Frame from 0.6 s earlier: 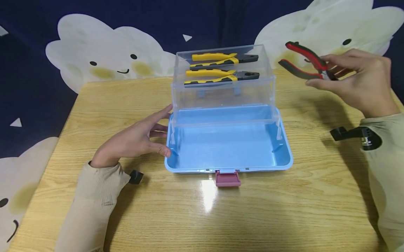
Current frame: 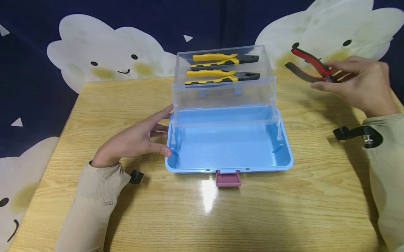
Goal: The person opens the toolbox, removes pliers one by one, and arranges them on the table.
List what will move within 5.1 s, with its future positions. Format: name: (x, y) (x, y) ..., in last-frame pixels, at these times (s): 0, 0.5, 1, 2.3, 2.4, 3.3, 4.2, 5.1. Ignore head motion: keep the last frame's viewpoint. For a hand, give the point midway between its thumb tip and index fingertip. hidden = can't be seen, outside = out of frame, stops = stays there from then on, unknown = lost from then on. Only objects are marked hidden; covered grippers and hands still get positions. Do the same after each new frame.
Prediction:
red and black handled cutting pliers: (316, 70) (311, 75) (305, 81) (297, 94) (297, 95) (295, 100) stops
right hand: (321, 75) (318, 80) (313, 86) (303, 96) (302, 97) (299, 102) (299, 102) (301, 97)

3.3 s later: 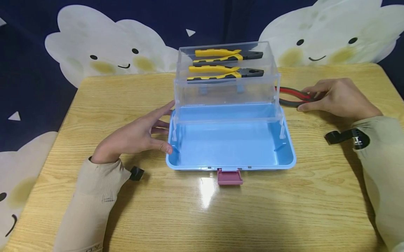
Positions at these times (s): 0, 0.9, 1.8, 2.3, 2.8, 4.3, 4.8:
right hand: (303, 100) (302, 100) (305, 96) (306, 89) (298, 81) (246, 69) (238, 69)

